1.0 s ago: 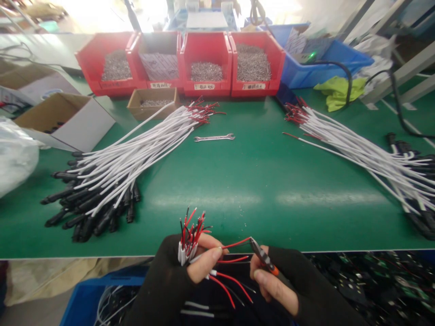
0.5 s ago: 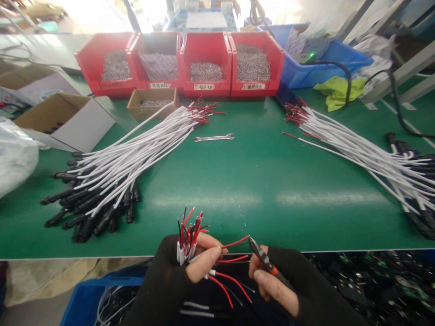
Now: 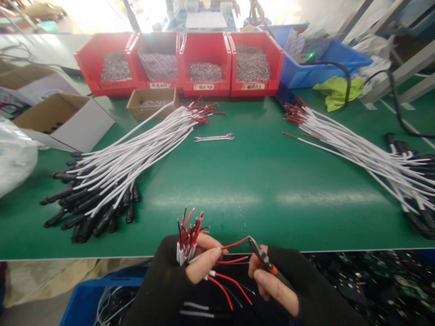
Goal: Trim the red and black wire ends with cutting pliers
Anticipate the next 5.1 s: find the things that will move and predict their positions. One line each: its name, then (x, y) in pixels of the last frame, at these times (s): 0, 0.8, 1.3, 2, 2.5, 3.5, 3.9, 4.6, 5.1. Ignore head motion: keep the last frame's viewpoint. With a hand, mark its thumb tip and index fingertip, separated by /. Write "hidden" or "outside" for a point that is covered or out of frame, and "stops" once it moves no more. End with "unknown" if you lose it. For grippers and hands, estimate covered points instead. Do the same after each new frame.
orange-handled cutting pliers: (264, 259) (264, 259) (264, 259) (279, 245) (269, 281) (238, 234) (249, 234) (266, 256) (257, 260)
left hand: (219, 249)/(223, 257) (218, 249)/(223, 258) (219, 248)/(224, 256) (218, 248)/(218, 260) (208, 236)/(211, 234) (217, 251)/(214, 256) (213, 242)/(214, 250) (214, 242)/(226, 252) (217, 246)/(228, 257)
right hand: (256, 270)/(251, 268) (249, 265)/(251, 282) (248, 266)/(251, 283) (251, 251)/(243, 249) (234, 270)/(238, 298) (215, 239)/(216, 239) (223, 239)/(225, 241) (244, 253)/(242, 275) (238, 262)/(245, 278)

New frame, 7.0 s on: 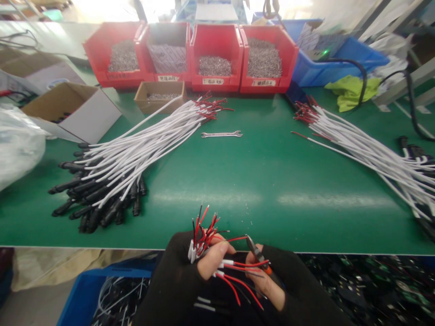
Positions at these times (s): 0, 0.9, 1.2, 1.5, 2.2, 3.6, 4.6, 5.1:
orange-handled cutting pliers: (260, 258) (261, 255) (262, 257) (259, 259) (260, 259) (260, 251) (239, 249) (248, 240)
bunch of white cables with red and black wire ends: (205, 256) (204, 255) (204, 256) (202, 255) (204, 257) (205, 257) (211, 254) (213, 252)
left hand: (224, 240)/(233, 256) (224, 240)/(234, 255) (222, 241)/(232, 254) (224, 243)/(234, 258) (225, 242)/(235, 258) (224, 241)/(234, 256) (236, 249)/(241, 248) (238, 249)/(242, 247)
right hand: (245, 262)/(247, 271) (243, 256)/(247, 280) (246, 261)/(248, 279) (244, 262)/(245, 273) (246, 269)/(243, 272) (241, 250)/(245, 278) (225, 247)/(224, 232) (225, 248)/(225, 236)

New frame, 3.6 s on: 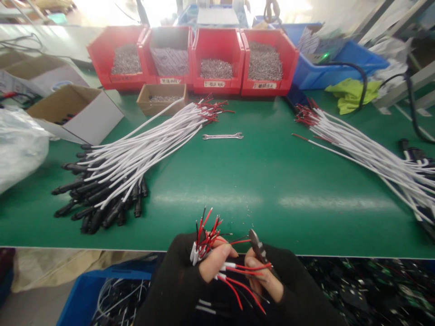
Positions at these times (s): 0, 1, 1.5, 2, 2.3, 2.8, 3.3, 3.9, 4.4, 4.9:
orange-handled cutting pliers: (262, 254) (241, 251) (249, 243) (261, 232) (267, 242) (275, 254) (271, 258) stops
bunch of white cables with red and black wire ends: (207, 259) (212, 256) (215, 254) (211, 256) (207, 257) (211, 261) stops
left hand: (226, 243)/(236, 258) (237, 251)/(243, 250) (239, 251)/(243, 249) (233, 248)/(234, 256) (226, 247)/(225, 263) (230, 246)/(233, 261) (231, 248)/(236, 262) (230, 250)/(233, 262) stops
right hand: (242, 253)/(246, 280) (227, 250)/(225, 234) (227, 250)/(226, 238) (232, 237)/(233, 235) (243, 244)/(241, 236) (252, 252)/(254, 275) (257, 269)/(261, 280) (255, 271)/(263, 283) (255, 265)/(264, 283) (255, 274)/(257, 279)

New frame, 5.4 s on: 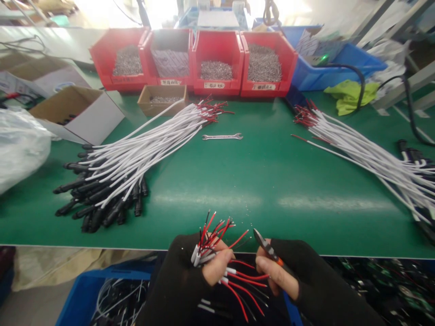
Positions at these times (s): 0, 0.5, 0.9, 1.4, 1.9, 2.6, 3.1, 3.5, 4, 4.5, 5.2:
orange-handled cutting pliers: (271, 252) (267, 253) (267, 253) (266, 252) (275, 236) (265, 234) (256, 238) (266, 238) (277, 254) (261, 255) (261, 254)
left hand: (226, 249)/(229, 259) (228, 248)/(231, 261) (230, 249)/(231, 263) (228, 249)/(229, 263) (229, 252)/(227, 266) (224, 254)/(233, 262) (225, 251)/(228, 243) (224, 245)/(225, 248) (225, 243)/(234, 257) (223, 241)/(233, 262) (226, 242)/(234, 263)
right hand: (254, 257)/(259, 266) (252, 256)/(261, 280) (255, 261)/(262, 278) (248, 254)/(263, 284) (252, 240)/(247, 240) (242, 235)/(241, 227) (225, 232)/(232, 225) (239, 241)/(240, 239) (256, 253)/(257, 272) (250, 261)/(248, 256) (246, 260)/(247, 274)

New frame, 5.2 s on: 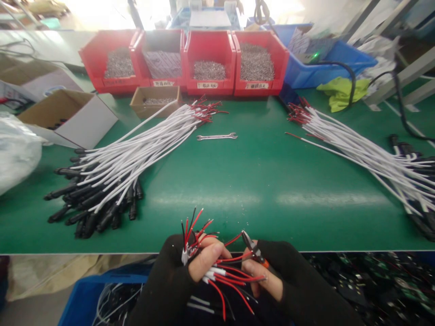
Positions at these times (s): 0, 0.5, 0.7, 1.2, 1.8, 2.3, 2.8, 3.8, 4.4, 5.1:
left hand: (221, 243)/(230, 264) (218, 243)/(223, 261) (218, 243)/(223, 256) (218, 243)/(222, 257) (218, 243)/(222, 260) (219, 244)/(222, 260) (219, 245)/(220, 258) (218, 246)/(219, 263) (218, 245)/(217, 263) (222, 241)/(226, 266)
right hand: (242, 260)/(243, 274) (240, 254)/(248, 282) (240, 252)/(240, 275) (248, 259)/(251, 275) (245, 255)/(247, 271) (250, 260)/(244, 251) (252, 263)/(247, 249) (252, 264)/(250, 251) (250, 262)/(249, 247) (247, 255)/(243, 261)

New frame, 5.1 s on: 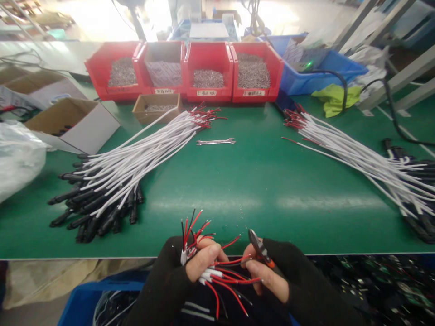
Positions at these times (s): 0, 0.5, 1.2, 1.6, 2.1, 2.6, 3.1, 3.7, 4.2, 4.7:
orange-handled cutting pliers: (263, 253) (260, 253) (231, 249) (230, 249) (244, 240) (261, 240) (261, 258) (256, 260) stops
bunch of white cables with red and black wire ends: (198, 262) (199, 261) (207, 266) (204, 266) (198, 265) (204, 264) (201, 264) stops
left hand: (221, 244)/(225, 269) (215, 245)/(216, 262) (224, 259)/(231, 252) (227, 266)/(227, 261) (217, 244)/(223, 264) (220, 243)/(229, 252) (217, 244)/(224, 254) (218, 243)/(226, 252) (216, 243)/(226, 253) (217, 243)/(225, 256)
right hand: (245, 259)/(243, 265) (228, 260)/(230, 267) (219, 254)/(211, 234) (213, 253)/(205, 248) (222, 244)/(216, 248) (239, 239)/(234, 251) (238, 257)/(235, 282) (231, 261)/(234, 294) (230, 259)/(239, 294) (232, 261)/(234, 291)

